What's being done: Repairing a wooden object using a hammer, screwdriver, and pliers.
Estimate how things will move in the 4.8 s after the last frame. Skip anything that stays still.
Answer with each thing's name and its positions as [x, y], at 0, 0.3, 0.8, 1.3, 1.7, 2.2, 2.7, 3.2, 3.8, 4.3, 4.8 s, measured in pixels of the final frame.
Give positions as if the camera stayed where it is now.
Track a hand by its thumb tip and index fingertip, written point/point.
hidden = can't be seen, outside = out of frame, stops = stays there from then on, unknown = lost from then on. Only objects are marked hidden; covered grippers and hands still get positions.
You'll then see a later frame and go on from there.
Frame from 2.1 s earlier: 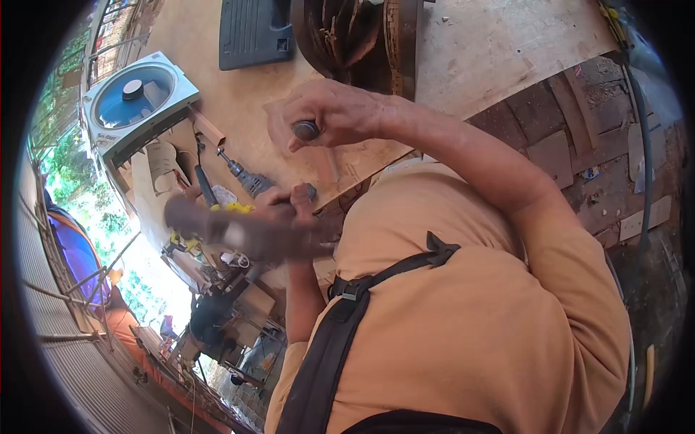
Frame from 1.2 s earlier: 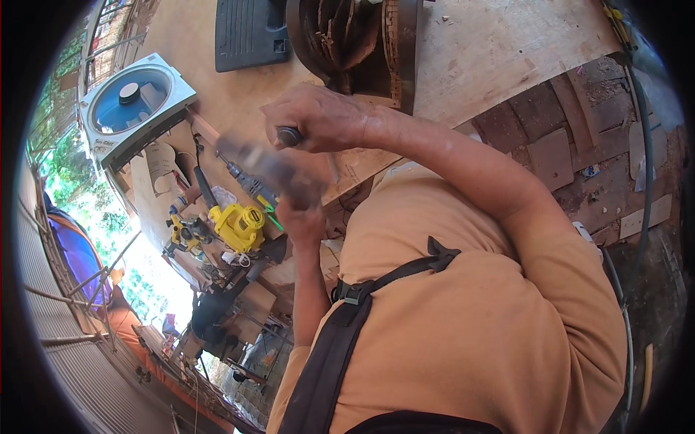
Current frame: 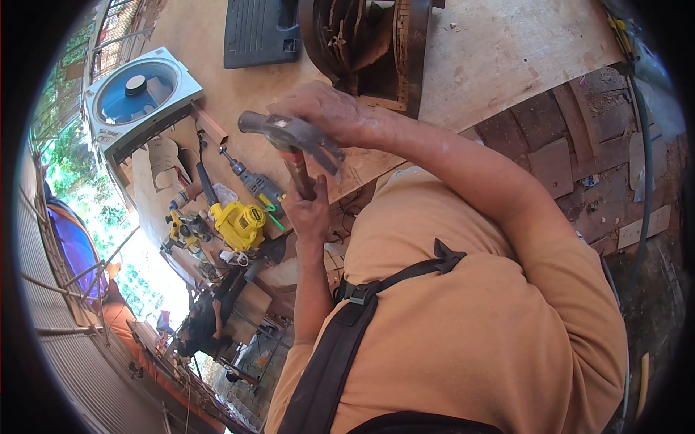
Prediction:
claw hammer with red and black handle: [294, 155] [291, 165] [276, 153] [291, 139] [294, 138] [257, 152] stops
chisel with dark handle: [290, 127] [292, 128] [303, 141] [374, 121] [339, 107] [330, 103] [334, 98] [342, 108] [330, 104] [335, 94] [326, 92]
left hand: [318, 177]/[313, 185] [322, 174]/[317, 183] [300, 159]/[297, 165] [309, 151]/[299, 156] [316, 148]/[296, 140] [290, 117]/[319, 113] [339, 110]/[336, 116] [365, 113]/[357, 128] [336, 118]/[319, 123] [336, 102]/[327, 117] [329, 116]/[310, 115]
right hand: [288, 130]/[288, 121] [293, 135]/[300, 125] [301, 150]/[300, 137] [365, 155]/[379, 142] [330, 175]/[320, 171] [323, 168]/[317, 159] [365, 40]/[334, 19] [372, 49]/[343, 26] [371, 40]/[364, 34] [367, 41]/[362, 37] [368, 47]/[366, 42]

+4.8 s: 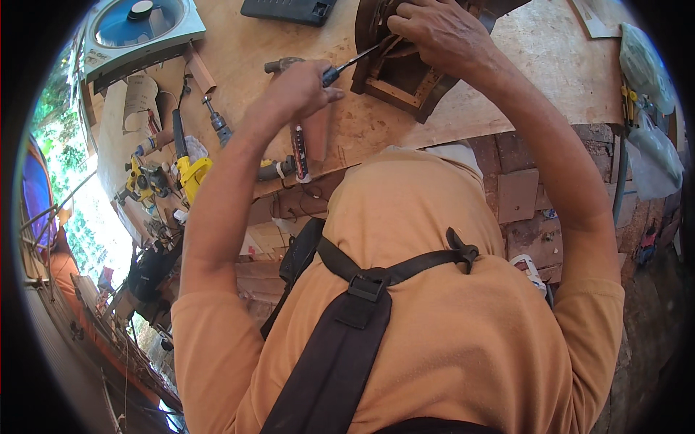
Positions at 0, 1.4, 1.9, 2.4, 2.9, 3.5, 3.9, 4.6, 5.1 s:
chisel with dark handle: [344, 66] [341, 134] [347, 138] [347, 139] [307, 125] outside outside [341, 17] [328, 79]
dark curved wooden frame: [421, 52] [421, 52] [421, 52] [421, 52] [398, 31] [426, 28] [428, 45] [464, 81] [445, 91]
thin broken plywood strip: hidden [541, 69] outside hidden hidden hidden hidden hidden hidden
left hand: [340, 91]/[319, 85] [345, 153]/[325, 156] [350, 158]/[333, 158] [352, 160]/[338, 163] [332, 148]/[318, 154] [378, 15]/[351, 18] [352, 10]/[328, 17] [386, 31]/[377, 32] [368, 88]/[365, 93]
right hand: [412, 39]/[412, 33] [553, 83]/[554, 87] outside [417, 48]/[424, 47] outside outside outside outside outside

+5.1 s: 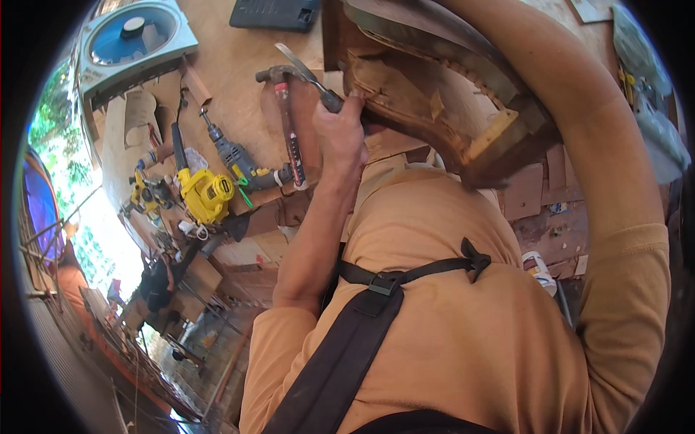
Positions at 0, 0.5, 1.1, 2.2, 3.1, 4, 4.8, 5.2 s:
chisel with dark handle: [316, 84] [327, 93] [364, 110] [406, 117] [433, 123] [454, 109] [457, 96] [438, 95]
dark curved wooden frame: [434, 87] [411, 43] [423, 47] [429, 60] [447, 59] [452, 61] [448, 54] [446, 58]
left hand: [356, 89]/[354, 95] [353, 91]/[359, 97] [395, 118]/[396, 129] [390, 137]/[399, 125] [422, 150]/[414, 147] [434, 146]/[442, 120] [439, 140]/[449, 113] [417, 136]/[433, 115]

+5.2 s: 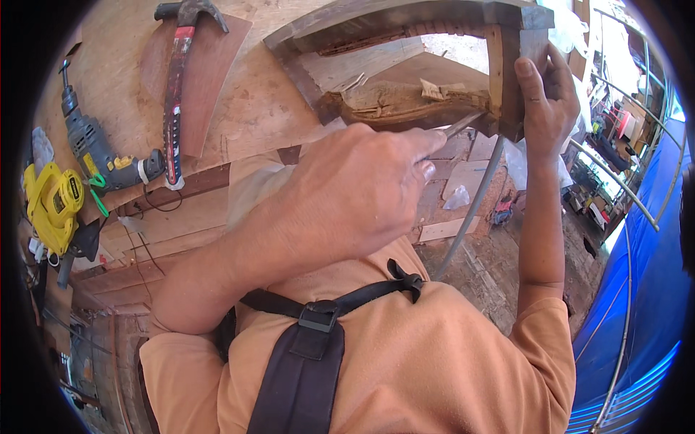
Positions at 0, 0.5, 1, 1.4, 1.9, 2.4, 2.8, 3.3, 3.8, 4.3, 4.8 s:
claw hammer with red and black handle: [175, 82] [175, 82] [175, 82] [175, 82] [175, 82] [169, 85] [137, 85] [344, 283] [402, 364] [430, 311] [407, 211]
chisel with dark handle: [450, 131] [456, 137] [453, 172] [461, 182] [468, 187] [468, 185] [465, 179] [472, 175] [479, 172] [491, 170] [484, 162]
dark curved wooden frame: [415, 65] [409, 60] [434, 66] stops
left hand: [417, 169]/[424, 142] [424, 186]/[427, 146] [463, 191]/[453, 142] [397, 141]/[364, 94] [179, 81]/[150, 66] [181, 77]/[171, 66] [197, 82]/[181, 81] [317, 238]/[323, 234] [384, 301]/[377, 306] [408, 235]/[410, 234] [397, 178]/[391, 184]
right hand: [519, 62]/[540, 45] [509, 51]/[531, 38] [456, 166]/[511, 156] [439, 167]/[472, 157] [455, 173]/[469, 171] [453, 166]/[470, 164] [452, 159]/[475, 159] [439, 168]/[465, 159] [463, 155]/[481, 152] [473, 156]/[492, 153] [469, 147]/[486, 147]

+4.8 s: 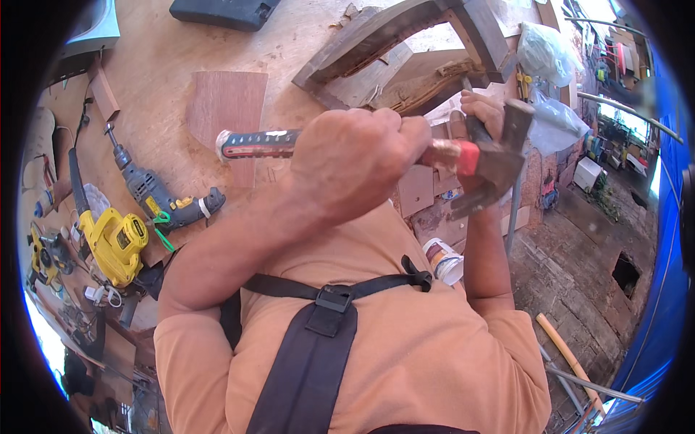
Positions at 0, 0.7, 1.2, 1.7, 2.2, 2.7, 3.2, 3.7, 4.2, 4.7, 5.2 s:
claw hammer with red and black handle: [407, 152] [400, 141] [199, 130] [200, 143] stops
chisel with dark handle: [474, 117] [478, 114] [481, 114] [475, 111] [455, 99] [460, 103] [454, 96] [427, 67] [455, 100] [454, 101] [461, 100]
dark curved wooden frame: [406, 56] [406, 56] [406, 56] [406, 56] [406, 56] [421, 60] [412, 56] [425, 55] [413, 59] stops
left hand: [402, 143]/[397, 146] [394, 140]/[394, 140] [204, 140]/[196, 141] [422, 143]/[399, 129] [465, 127]/[442, 115] [476, 124]/[459, 121] [471, 122]/[453, 112] [442, 68]/[436, 73] [466, 120]/[450, 97] [467, 128]/[445, 102] [475, 128]/[452, 94]
right hand: [458, 111]/[468, 104] [458, 106]/[471, 101] [450, 118]/[475, 101] [446, 132]/[471, 102] [519, 37]/[516, 26] [502, 27]/[493, 29] [496, 22]/[495, 21] [496, 22]/[495, 21] [501, 25]/[500, 25] [500, 25]/[499, 26] [507, 27]/[505, 28]

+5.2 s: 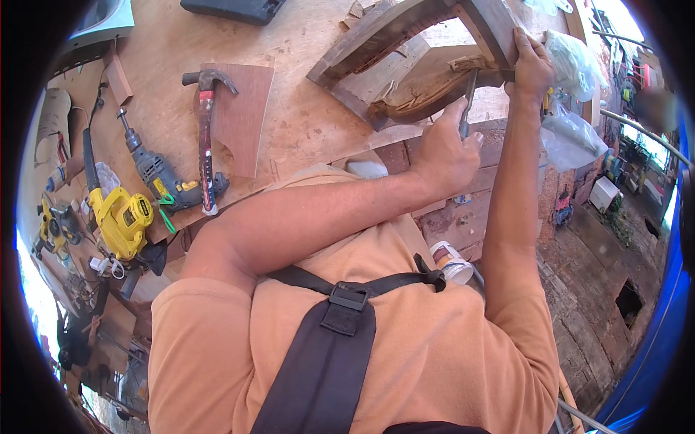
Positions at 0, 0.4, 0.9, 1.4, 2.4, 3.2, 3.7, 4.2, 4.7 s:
dark curved wooden frame: [415, 59] [418, 59] [419, 59] [417, 58] [419, 59] [420, 62] [423, 53] [423, 38] [436, 39]
left hand: [479, 138]/[459, 99] [479, 134]/[463, 99] [482, 134]/[462, 99] [474, 129]/[457, 98] [482, 130]/[470, 130] [485, 126]/[472, 123] [498, 128]/[484, 116] [492, 108]/[484, 102] [463, 85]/[453, 79]
right hand: [524, 34]/[523, 35] [522, 33]/[520, 35] [517, 28]/[515, 30] outside/[497, 16] outside/[494, 17] outside/[495, 19] [498, 9]/outside outside outside

